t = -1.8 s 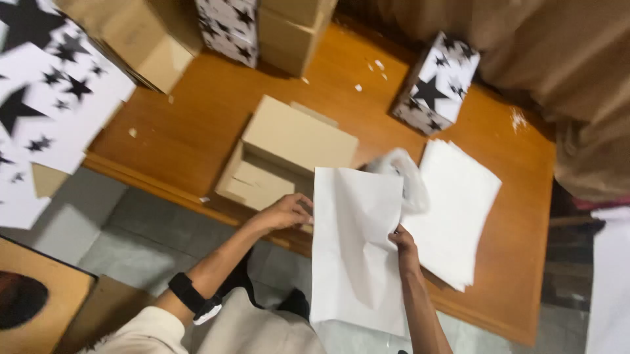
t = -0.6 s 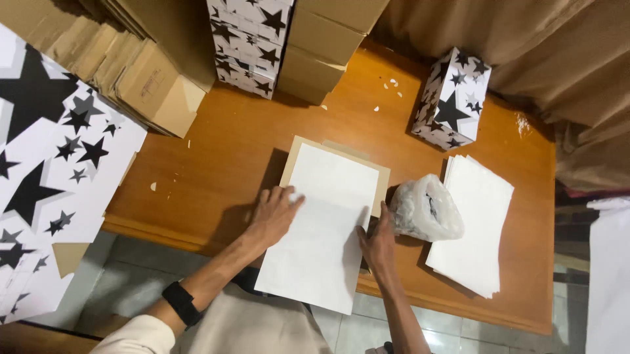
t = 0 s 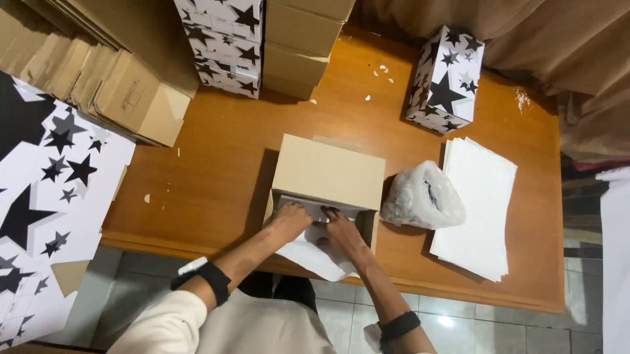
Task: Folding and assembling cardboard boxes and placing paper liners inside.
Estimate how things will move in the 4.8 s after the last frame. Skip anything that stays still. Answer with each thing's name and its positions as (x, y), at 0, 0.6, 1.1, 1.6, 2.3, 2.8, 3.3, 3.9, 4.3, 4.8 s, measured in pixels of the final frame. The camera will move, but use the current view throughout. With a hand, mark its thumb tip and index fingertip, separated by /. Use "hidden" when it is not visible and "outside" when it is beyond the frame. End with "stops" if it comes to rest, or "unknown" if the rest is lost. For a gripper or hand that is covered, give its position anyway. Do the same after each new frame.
brown cardboard box: (325, 197) (325, 197) (325, 197) (325, 197) (325, 197) (325, 197) (325, 197) (328, 200) (331, 199) (324, 222)
white paper liner: (315, 239) (320, 231) (335, 235) (350, 231) (350, 231) (328, 225) (325, 216) (319, 222) (319, 222) hidden
small white sachet: hidden hidden hidden hidden (397, 202) (330, 218) hidden hidden hidden hidden
left hand: (300, 223)/(302, 222) (291, 225)/(304, 216) (317, 239)/(328, 219) (364, 256)/(376, 235) (302, 240)/(306, 227) (283, 246)/(284, 242) (301, 224)/(303, 213) (282, 187)/(264, 161) (282, 164)/(276, 151) (284, 246)/(278, 197)
right hand: (321, 245)/(313, 223) (332, 230)/(329, 212) (431, 213)/(430, 198) (410, 214)/(411, 201) (415, 203)/(410, 195) (350, 256)/(349, 235) (348, 225)/(351, 213) (368, 205)/(383, 193) (391, 193)/(414, 180) (369, 252)/(381, 219)

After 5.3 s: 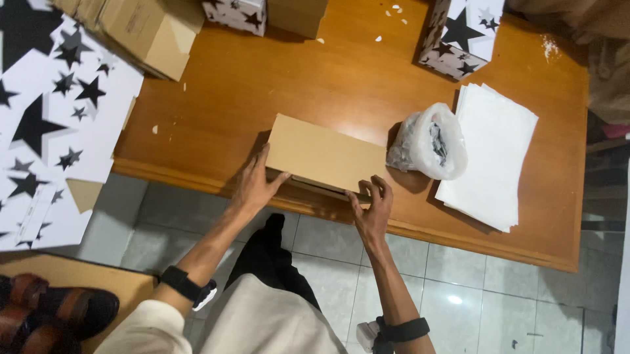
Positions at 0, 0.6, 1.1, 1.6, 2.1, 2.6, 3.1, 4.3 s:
brown cardboard box: (326, 157) (325, 155) (326, 158) (327, 138) (347, 79) (369, 45) outside outside
brown cardboard box: (153, 34) (153, 34) (153, 34) (153, 34) (153, 34) (153, 34) (153, 34) (125, 16)
left hand: (289, 173)/(266, 143) (295, 180)/(273, 149) (285, 168)/(263, 139) (284, 157)/(264, 145) (309, 98)/(287, 68) (344, 85)/(326, 58) (349, 76)/(337, 48) (188, 178)/(169, 148)
right hand: (348, 194)/(363, 182) (345, 193)/(359, 189) (355, 190)/(374, 178) (372, 166)/(389, 148) (361, 126)/(386, 104) (375, 91)/(382, 96) (375, 40)/(379, 40) (108, 41)/(106, 9)

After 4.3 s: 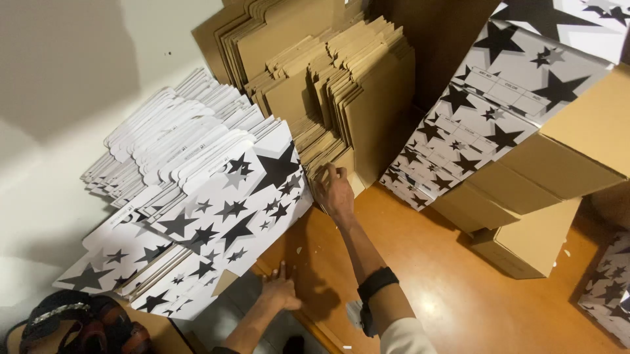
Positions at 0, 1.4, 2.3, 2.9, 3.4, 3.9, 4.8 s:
brown cardboard box: (337, 175) outside (425, 317) (465, 305) (525, 333) outside outside
left hand: (298, 304)/(294, 263) (345, 299)/(328, 284) outside/(385, 312) (424, 279)/(426, 276) (434, 302)/(431, 298) (426, 324)/(411, 326) (388, 334)/(410, 292)
right hand: (313, 184)/(325, 165) outside outside outside outside outside outside

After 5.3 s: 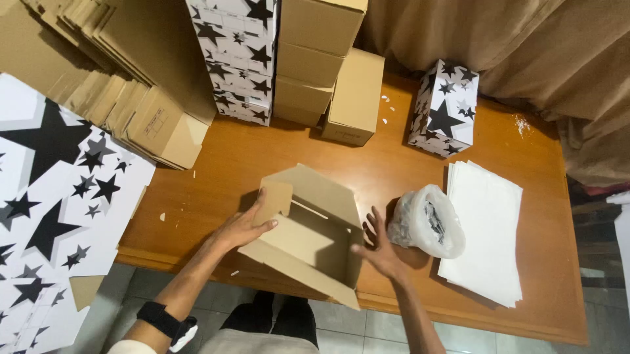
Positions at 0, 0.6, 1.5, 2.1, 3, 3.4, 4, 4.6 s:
brown cardboard box: (305, 231) (312, 224) (330, 216) (325, 207) (322, 209) (321, 211) (315, 214) (309, 212)
left hand: (275, 220)/(259, 185) (264, 215)/(243, 186) (288, 245)/(280, 196) (297, 208)/(278, 175) (298, 231)/(296, 198) (289, 220)/(264, 184) (282, 244)/(260, 188) (282, 243)/(265, 189)
right hand: (353, 247)/(374, 208) (354, 248)/(369, 209) (384, 240)/(386, 225) (354, 236)/(392, 204) (330, 256)/(345, 229) (332, 248)/(346, 226) (311, 237)/(332, 231) (336, 220)/(365, 199)

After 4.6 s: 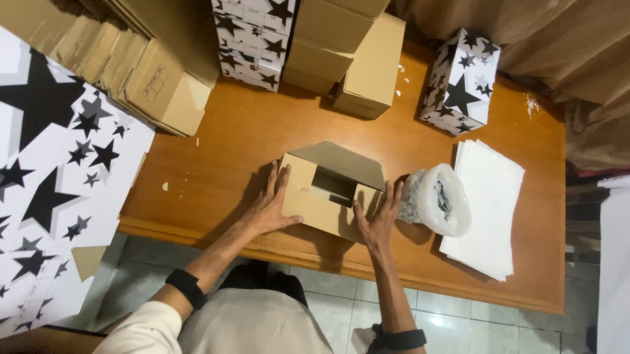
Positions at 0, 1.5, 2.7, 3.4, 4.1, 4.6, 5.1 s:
brown cardboard box: (331, 192) (330, 197) (338, 203) (335, 174) (347, 173) stops
white paper liner: hidden hidden hidden hidden (492, 215) (492, 215) (470, 220)
left hand: (301, 222)/(285, 165) (305, 221)/(308, 182) (273, 213)/(267, 199) (265, 200)/(256, 197) (399, 254)/(402, 224) (423, 270)/(429, 250) (432, 269)/(428, 245)
right hand: (357, 201)/(390, 182) (339, 223)/(355, 211) (382, 247)/(387, 238) (392, 231)/(383, 220) (426, 219)/(430, 203) (479, 250)/(488, 248) (482, 271)/(485, 274)

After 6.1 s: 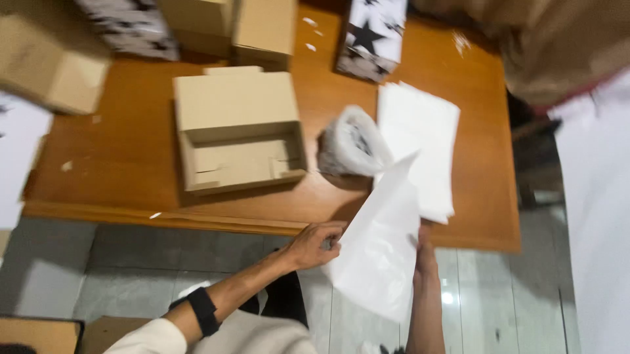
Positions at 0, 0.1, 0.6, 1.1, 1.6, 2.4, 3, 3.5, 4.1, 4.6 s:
white paper liner: (382, 241) (371, 243) (277, 176) (250, 159) (260, 157) (260, 164) (256, 150) (259, 153) (249, 155) (249, 155)
small white sachet: hidden hidden hidden hidden hidden hidden hidden hidden (286, 138) (261, 162)
left hand: (337, 249)/(336, 242) (322, 247)/(326, 238) (248, 190)/(242, 187) (214, 171)/(210, 147) (239, 178)/(254, 167) (252, 173)/(259, 146) (251, 157)/(248, 129) (248, 163)/(253, 146) (232, 159)/(230, 136) (221, 162)/(201, 134)
right hand: (428, 231)/(402, 220) (400, 227)/(399, 218) (316, 166)/(319, 155) (287, 147)/(303, 115) (277, 170)/(267, 164) (285, 185)/(268, 159) (321, 140)/(320, 134) (359, 158)/(357, 150) (315, 135)/(316, 127) (305, 156)/(311, 134)

